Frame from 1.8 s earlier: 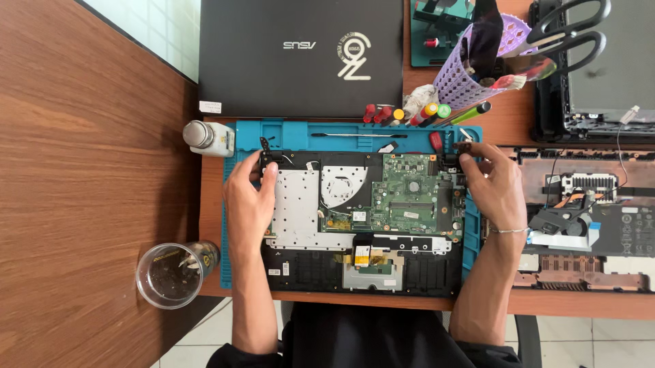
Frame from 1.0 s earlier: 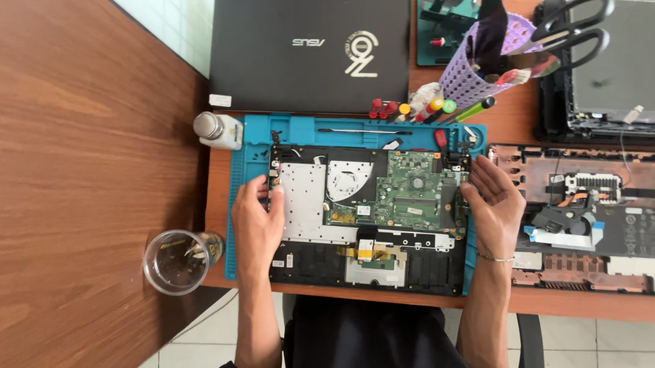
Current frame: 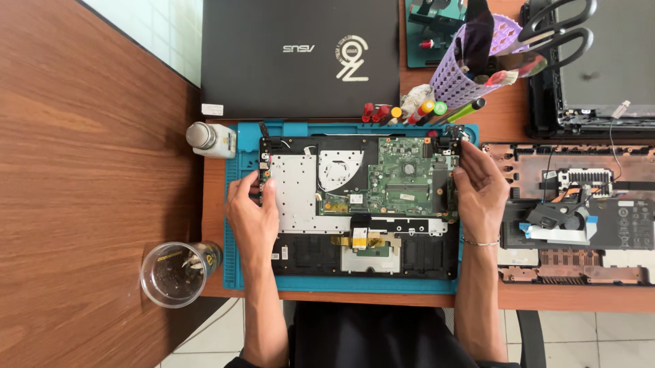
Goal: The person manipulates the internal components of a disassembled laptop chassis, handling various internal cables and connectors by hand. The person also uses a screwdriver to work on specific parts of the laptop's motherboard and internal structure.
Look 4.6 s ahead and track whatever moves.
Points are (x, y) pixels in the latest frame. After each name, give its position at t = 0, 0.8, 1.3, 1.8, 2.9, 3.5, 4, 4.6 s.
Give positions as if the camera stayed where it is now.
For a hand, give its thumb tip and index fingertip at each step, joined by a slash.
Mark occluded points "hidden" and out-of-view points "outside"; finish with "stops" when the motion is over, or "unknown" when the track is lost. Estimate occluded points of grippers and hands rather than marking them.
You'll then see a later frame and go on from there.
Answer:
left hand: (273, 181)/(258, 173) (276, 202)/(262, 191) (277, 204)/(260, 192) (270, 205)/(259, 194) (265, 209)/(257, 192) (265, 214)/(257, 191) (263, 216)/(253, 190) (269, 217)/(254, 192)
right hand: (456, 171)/(465, 142) (460, 197)/(470, 170) (461, 198)/(474, 172) (461, 199)/(475, 172) (474, 196)/(485, 177) (475, 200)/(483, 170) (467, 204)/(477, 169) (461, 210)/(475, 171)

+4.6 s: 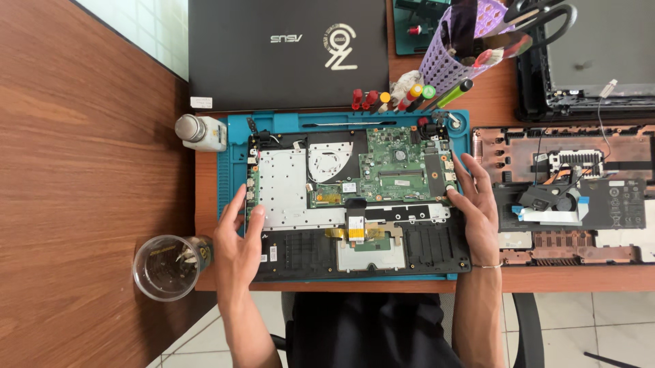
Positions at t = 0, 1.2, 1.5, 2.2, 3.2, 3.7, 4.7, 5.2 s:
left hand: (260, 206)/(243, 183) (261, 196)/(245, 196) (260, 195)/(243, 196) (308, 190)/(301, 181) (306, 190)/(300, 182) (308, 187)/(299, 177) (305, 183)/(298, 169) (297, 178)/(295, 170)
right hand: (451, 192)/(463, 154) (443, 189)/(452, 162) (442, 187)/(451, 158) (323, 186)/(325, 177) (321, 179)/(325, 175) (320, 179)/(326, 175) (318, 184)/(320, 180) (318, 184)/(322, 181)

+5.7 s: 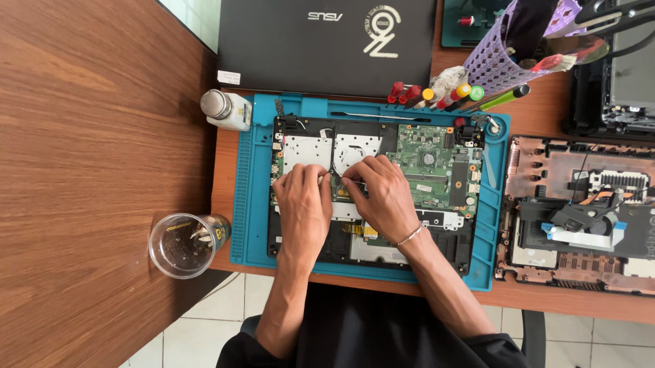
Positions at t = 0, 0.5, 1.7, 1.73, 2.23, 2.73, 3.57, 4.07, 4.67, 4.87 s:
thin black cable with white connector: (333, 155) (333, 155) (332, 152) (332, 152) (332, 149) (333, 146) (333, 145) (332, 145) (333, 146) (313, 139)
left hand: (328, 177)/(324, 174) (332, 172)/(325, 168) (322, 162)/(319, 164) (323, 162)/(320, 163) (328, 152)/(324, 153) (323, 150)/(318, 150) (321, 144)/(317, 144) (321, 134)/(317, 136) (321, 135)/(317, 137) (314, 145)/(310, 145)

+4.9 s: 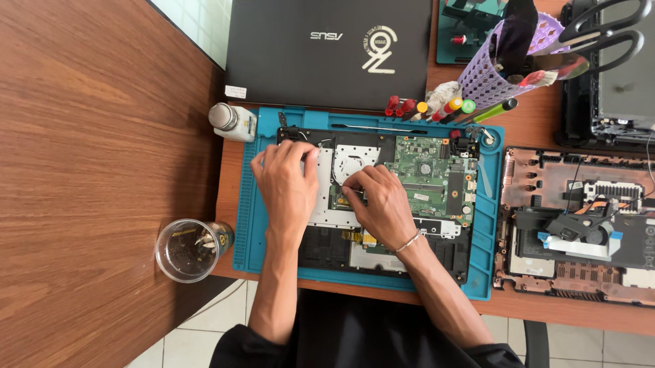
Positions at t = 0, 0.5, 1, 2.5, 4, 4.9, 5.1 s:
thin black cable with white connector: (315, 146) (317, 156) (324, 155) (322, 151) (312, 147) (322, 156) (323, 158)
left hand: (317, 152)/(313, 152) (316, 172)/(311, 173) (322, 164)/(318, 164) (306, 180)/(303, 174) stops
right hand: (347, 191)/(350, 188) (345, 190)/(352, 190) (345, 190)/(351, 189) (311, 147)/(316, 141) (312, 136)/(308, 135) (303, 141)/(305, 132) (305, 141)/(306, 133)

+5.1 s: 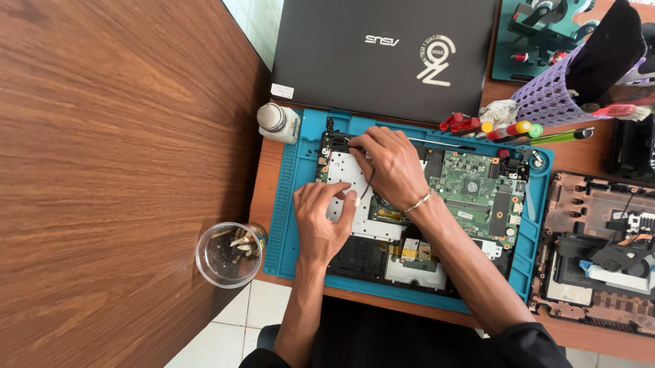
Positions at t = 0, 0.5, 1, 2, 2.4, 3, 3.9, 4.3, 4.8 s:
thin black cable with white connector: (372, 172) (375, 175) (357, 159) (364, 161) (365, 161) (367, 160) (372, 162) (373, 166) (392, 177)
left hand: (354, 194)/(349, 188) (332, 187)/(328, 171) (329, 169)/(326, 157) (327, 170)/(324, 157) (327, 170)/(324, 157) (329, 168)/(324, 157) (343, 176)/(335, 167) (340, 174)/(341, 170) (363, 177)/(362, 175)
right hand: (354, 152)/(356, 144) (356, 162)/(361, 157) (357, 167)/(361, 161) (375, 169)/(366, 155) (379, 162)/(367, 153) (378, 171)/(370, 155) (382, 170)/(379, 163) (384, 170)/(380, 164) (410, 193)/(405, 178)

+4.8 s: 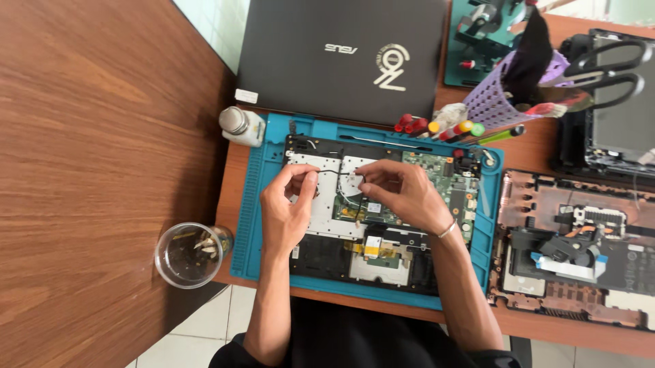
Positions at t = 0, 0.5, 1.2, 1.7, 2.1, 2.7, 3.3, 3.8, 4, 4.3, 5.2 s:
thin black cable with white connector: (351, 175) (396, 185) (439, 203) (509, 226) (567, 248) (586, 249) (577, 240) stops
left hand: (316, 173)/(317, 171) (368, 184)/(369, 185) (422, 207)/(418, 206) (503, 232)/(494, 230) (564, 254)/(558, 246) (590, 251)/(588, 241) (585, 241)/(578, 237) (473, 223)/(461, 227) (425, 223)/(418, 228) (389, 226)/(391, 220) (294, 206)/(288, 183)
right hand: (364, 188)/(360, 174) (419, 219)/(417, 211) (469, 232)/(466, 242) (536, 258)/(534, 256) (600, 281)/(604, 272) (633, 279)/(642, 267) (649, 284)/(650, 276) (549, 264)/(550, 264) (495, 257)/(504, 254) (482, 244)/(495, 229) (471, 219)/(487, 203)

